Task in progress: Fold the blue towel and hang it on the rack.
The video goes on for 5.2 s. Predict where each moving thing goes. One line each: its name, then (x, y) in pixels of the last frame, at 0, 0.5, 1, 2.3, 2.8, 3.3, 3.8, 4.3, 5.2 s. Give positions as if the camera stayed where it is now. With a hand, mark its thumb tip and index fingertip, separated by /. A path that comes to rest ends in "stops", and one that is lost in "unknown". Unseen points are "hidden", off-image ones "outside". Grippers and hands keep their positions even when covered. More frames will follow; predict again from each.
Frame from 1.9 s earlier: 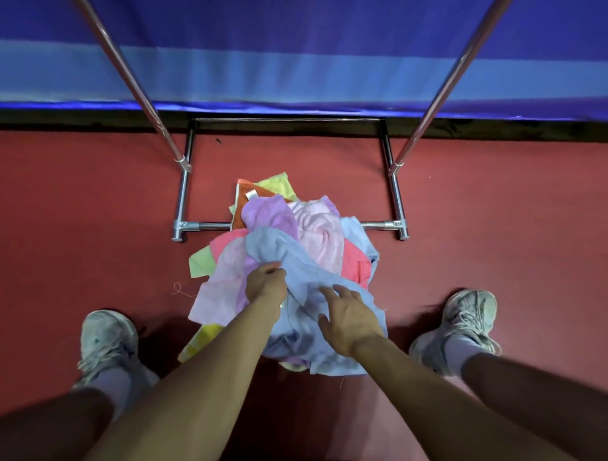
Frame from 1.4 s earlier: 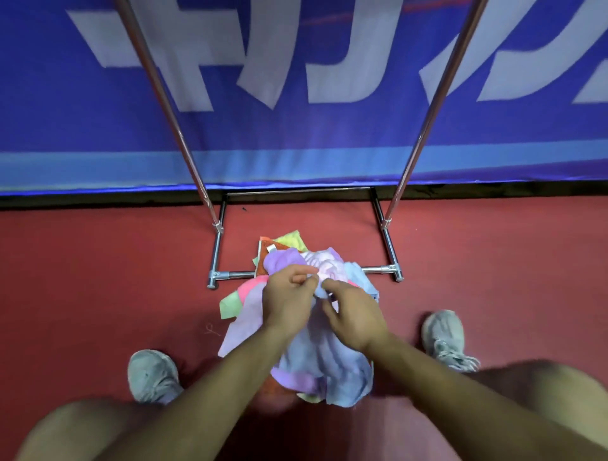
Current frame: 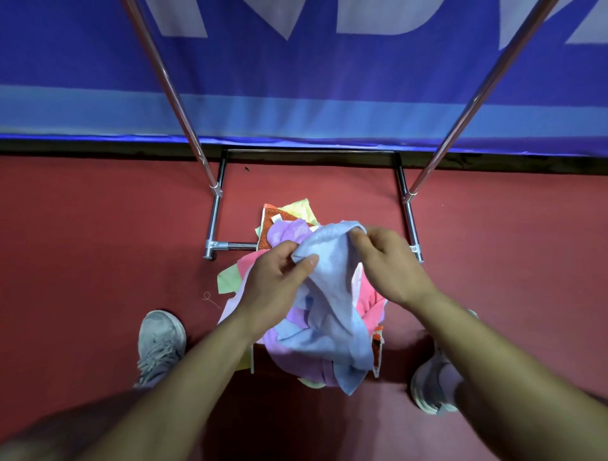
light blue towel: (333, 299) (330, 320) (337, 278) (315, 320) (325, 317) (332, 319) (336, 314) (331, 303) (331, 286)
left hand: (317, 255)/(311, 261) (316, 258)/(315, 264) (295, 262)/(283, 277) (296, 253)/(306, 249) (286, 227)/(310, 234) (299, 266)/(308, 255) (322, 283)/(307, 279) (295, 255)/(295, 253) (290, 221)/(290, 221)
right hand: (354, 226)/(357, 254) (321, 262)/(329, 262) (407, 196)/(408, 208) (315, 288)/(310, 279) (329, 279)/(319, 276) (344, 271)/(324, 274) (362, 266)/(351, 272) (363, 255)/(355, 252) (360, 222)/(368, 231)

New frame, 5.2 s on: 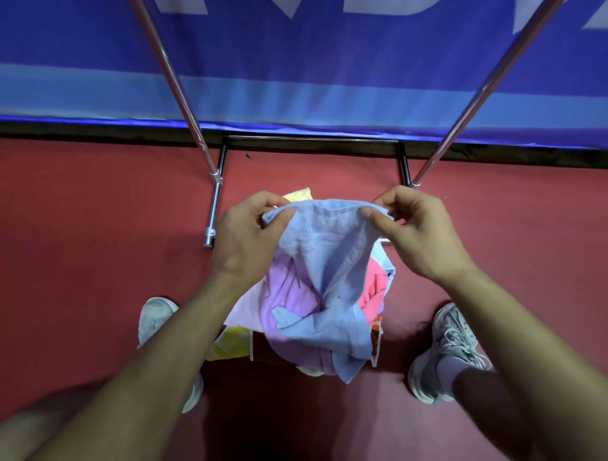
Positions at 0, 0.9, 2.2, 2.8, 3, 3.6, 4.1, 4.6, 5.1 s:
light blue towel: (333, 276) hidden (441, 311) (428, 260) hidden (532, 271) (399, 304) (409, 235) (420, 138)

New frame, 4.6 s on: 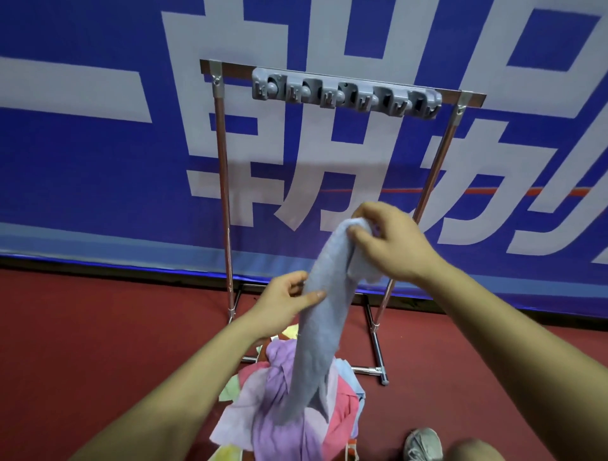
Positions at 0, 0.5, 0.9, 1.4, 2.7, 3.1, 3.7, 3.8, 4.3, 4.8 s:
light blue towel: (323, 309) (328, 289) (319, 300) (300, 283) (257, 142) (261, 159) (254, 234) stops
left hand: (322, 295)/(324, 286) (325, 276)/(325, 280) (338, 261)/(342, 266) (304, 259)/(306, 256) (248, 66)/(247, 68) (245, 79)/(255, 73) (250, 102)/(253, 96) (250, 123)/(248, 109) (267, 236)/(265, 225) (282, 363)/(280, 358)
right hand: (353, 224)/(352, 230) (441, 227)/(441, 232) (366, 281)/(362, 264) (330, 248)/(331, 252) (278, 80)/(275, 77) (272, 85)/(270, 78) (276, 105)/(273, 90) (277, 122)/(275, 104) (290, 239)/(290, 220) (303, 364)/(301, 350)

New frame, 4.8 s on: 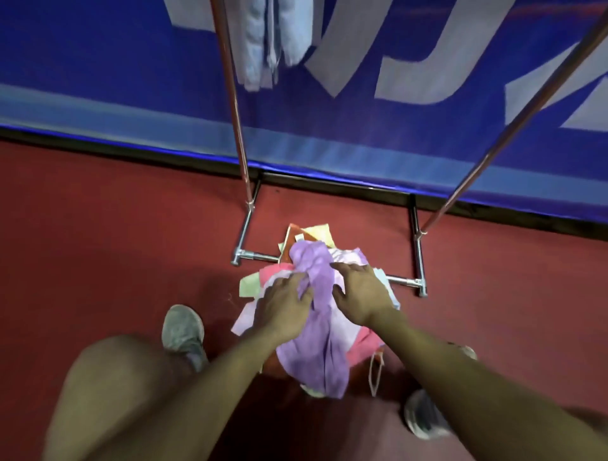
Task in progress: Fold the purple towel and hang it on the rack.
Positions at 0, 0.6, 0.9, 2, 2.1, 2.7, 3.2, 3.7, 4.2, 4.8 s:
purple towel: (316, 318) (316, 318) (299, 268) (379, 273) (379, 255) (367, 206) (375, 215) (377, 221) (378, 221) (377, 226)
left hand: (309, 286)/(307, 277) (283, 331)/(276, 317) (296, 332)/(290, 315) (349, 258)/(342, 274) (347, 246)/(344, 262) (289, 223)/(289, 224) (318, 279)/(324, 261) (329, 271)/(329, 281) (334, 274)/(326, 279) (336, 282)/(333, 280)
right hand: (337, 287)/(335, 268) (317, 322)/(302, 303) (317, 320)/(319, 303) (353, 280)/(358, 277) (348, 285)/(355, 281) (348, 272)/(355, 284) (368, 248)/(356, 250) (341, 286)/(344, 266) (393, 253)/(387, 251) (379, 255)/(366, 253)

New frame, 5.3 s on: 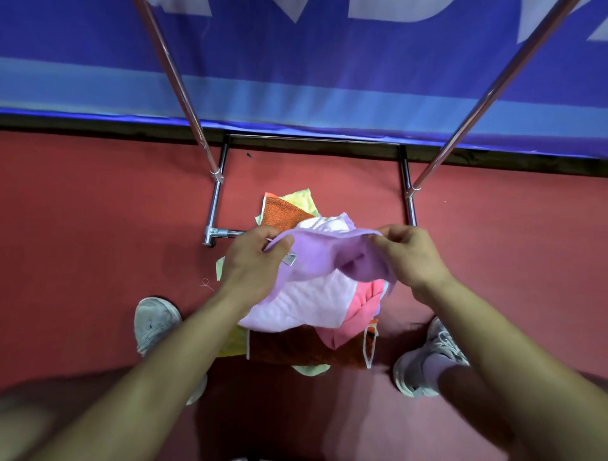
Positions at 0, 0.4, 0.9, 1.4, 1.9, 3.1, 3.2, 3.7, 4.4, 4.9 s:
purple towel: (323, 255) (319, 248) (320, 256) (325, 245) (325, 241) (295, 256) (296, 251) hidden hidden hidden
left hand: (287, 237)/(286, 249) (314, 253)/(304, 260) (280, 233)/(283, 244) (306, 254)/(303, 244) (298, 239)/(312, 229) (297, 200)/(289, 202) (296, 166)/(288, 165) unknown
right hand: (371, 237)/(371, 250) (343, 228)/(335, 242) (349, 232)/(341, 250) (343, 228)/(337, 249) (323, 257)/(318, 242) (364, 239)/(367, 238) (377, 234)/(388, 225) unknown

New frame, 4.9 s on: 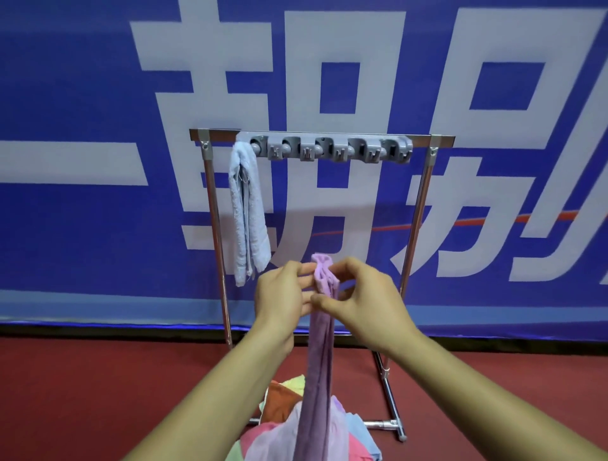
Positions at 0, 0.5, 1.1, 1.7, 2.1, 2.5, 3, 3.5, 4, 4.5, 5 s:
purple towel: (320, 356) (318, 347) (321, 351) (314, 361) (301, 373) (302, 354) (309, 359) (291, 295) (258, 188) (244, 150) (243, 150)
left hand: (302, 273)/(322, 268) (320, 328)/(315, 304) (301, 353)/(301, 347) (328, 323)/(327, 323) (290, 324)/(289, 323) (280, 359)/(286, 354) (312, 307)/(319, 310) (282, 239)/(289, 240) (244, 155)/(248, 161) (233, 135)/(235, 149) (227, 145)/(234, 143)
right hand: (315, 295)/(325, 278) (339, 240)/(333, 240) (416, 243)/(410, 247) (360, 306)/(348, 293) (306, 320)/(314, 329) (350, 280)/(356, 294) (325, 329)/(315, 319) (300, 242)/(298, 248) (274, 158)/(273, 161) (257, 132)/(260, 130) (256, 152)/(252, 142)

